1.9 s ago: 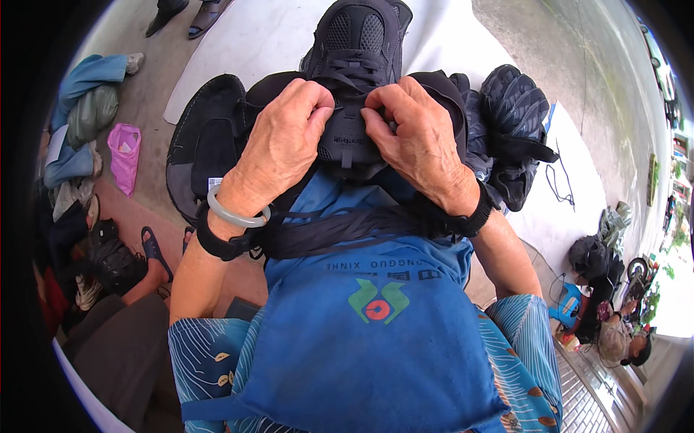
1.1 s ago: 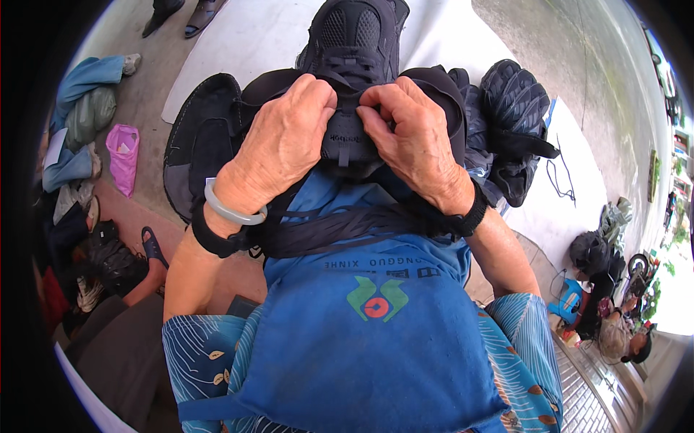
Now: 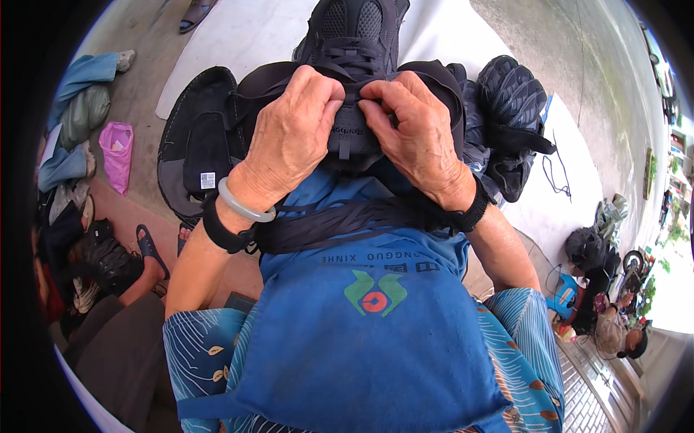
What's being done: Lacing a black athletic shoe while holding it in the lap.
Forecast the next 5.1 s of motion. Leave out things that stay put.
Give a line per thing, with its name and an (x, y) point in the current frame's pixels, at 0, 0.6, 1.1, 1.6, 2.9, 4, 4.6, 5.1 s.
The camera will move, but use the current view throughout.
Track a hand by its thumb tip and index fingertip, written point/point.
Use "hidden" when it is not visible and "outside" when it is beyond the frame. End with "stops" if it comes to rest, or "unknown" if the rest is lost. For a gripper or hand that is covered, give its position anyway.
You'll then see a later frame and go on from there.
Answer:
black mesh athletic shoe: (351, 67) (348, 70) (344, 78) (346, 72) (344, 71) (394, 52) (418, 54) (422, 56)
flat black shoelace: (351, 69) (355, 76) (356, 88) (346, 78) (345, 75) hidden hidden hidden
left hand: (335, 102)/(335, 93) (348, 119)/(359, 101) (484, 281)/(501, 270) (335, 117)/(334, 123) (338, 95)/(329, 87) (319, 97)/(316, 81) (327, 100)/(328, 81) (318, 93)/(318, 82)
right hand: (367, 108)/(368, 95) (402, 132)/(402, 124) (505, 116)/(473, 102) (390, 100)/(382, 89) (374, 93)/(372, 94) (310, 99)/(319, 87) (308, 91)/(320, 82) (310, 93)/(318, 81)

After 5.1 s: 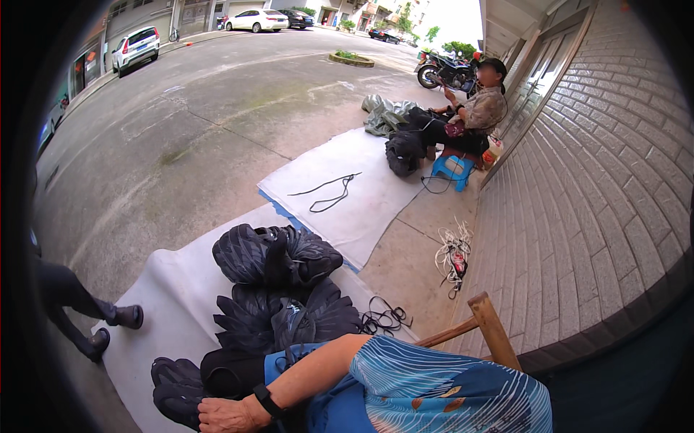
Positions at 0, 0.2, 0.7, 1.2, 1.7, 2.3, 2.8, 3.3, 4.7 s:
black mesh athletic shoe: (189, 403) (189, 403) (189, 403) (203, 407) stops
right hand: outside/(211, 427) (217, 432)/(209, 426) (218, 432)/(211, 425) (233, 393)/(237, 384) (254, 397)/(269, 393) (244, 391)/(263, 390) (237, 379)/(259, 384) stops

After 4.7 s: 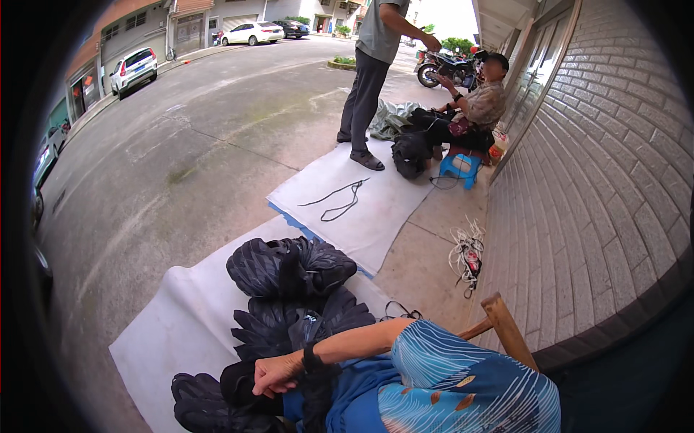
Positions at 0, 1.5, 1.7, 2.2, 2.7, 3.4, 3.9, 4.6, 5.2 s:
right hand: (257, 392)/(276, 398) outside outside (320, 207)/(315, 218) (274, 268)/(275, 268) (246, 430)/(236, 426) (231, 419)/(235, 411) (252, 423)/(251, 414) (262, 412)/(260, 408)

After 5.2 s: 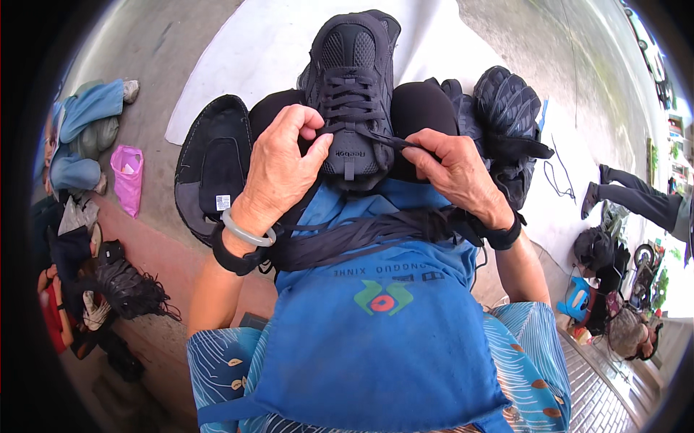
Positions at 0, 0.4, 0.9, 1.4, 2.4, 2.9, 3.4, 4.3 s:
black mesh athletic shoe: (351, 100) (350, 99) (350, 99) (350, 101) (352, 101) (351, 101) (366, 89) (366, 89)
left hand: (326, 134)/(316, 127) (303, 135)/(296, 133) (312, 141)/(304, 129) (324, 110)/(316, 106) (327, 130)/(326, 121) (326, 129)/(324, 125) (313, 99)/(300, 92) (308, 125)/(303, 123)
right hand: (408, 157)/(407, 151) (395, 151)/(392, 135) (411, 150)/(400, 132) (383, 142)/(390, 151) (424, 137)/(417, 131) (429, 136)/(423, 129) (432, 132)/(428, 127) (386, 143)/(390, 128)

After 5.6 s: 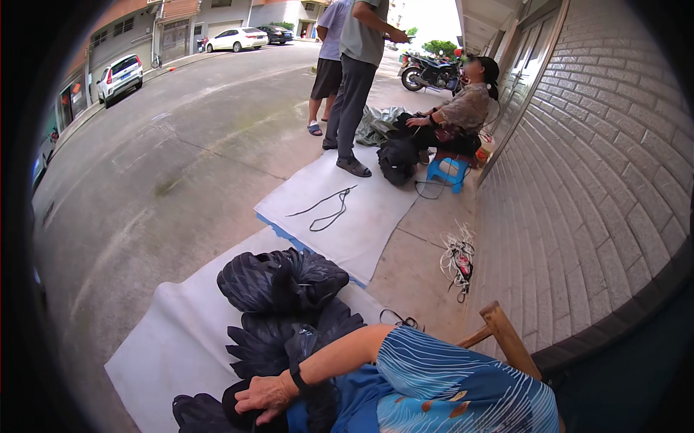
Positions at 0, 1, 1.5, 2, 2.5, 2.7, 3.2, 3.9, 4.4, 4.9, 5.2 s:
black mesh athletic shoe: (208, 420) (208, 420) (208, 420) (208, 420) (208, 420) (208, 420) (208, 420) outside stops
right hand: (266, 424)/(243, 412) (265, 426)/(245, 414) (265, 426)/(247, 414) (264, 424)/(246, 412) (268, 423)/(248, 414) (262, 404)/(247, 398) outside/(254, 429) outside outside outside outside

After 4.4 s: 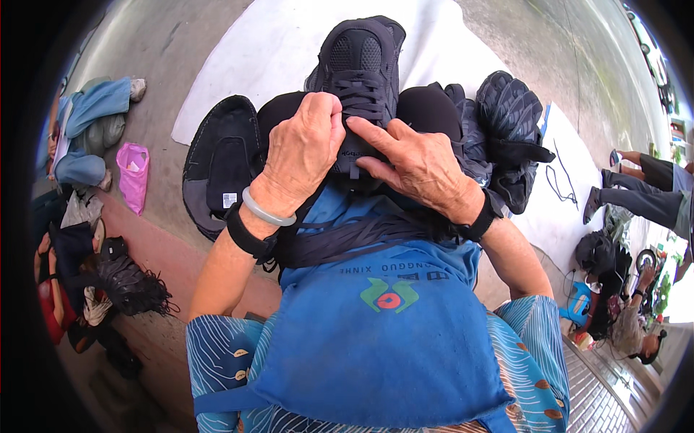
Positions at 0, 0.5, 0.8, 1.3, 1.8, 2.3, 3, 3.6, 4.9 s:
left hand: (335, 115)/(333, 107) (342, 114)/(329, 115) (335, 116)/(323, 119) (307, 148)/(306, 138) (314, 153)/(313, 152) (311, 142)/(310, 143) (319, 122)/(317, 122) (320, 121)/(315, 124) (320, 139)/(331, 119)
right hand: (364, 165)/(356, 119) (388, 162)/(386, 120) (385, 160)/(384, 120) (411, 148)/(407, 129) (435, 171)/(432, 161) (440, 171)/(435, 162) (404, 125)/(401, 121) (395, 128)/(395, 124) (403, 143)/(409, 124)

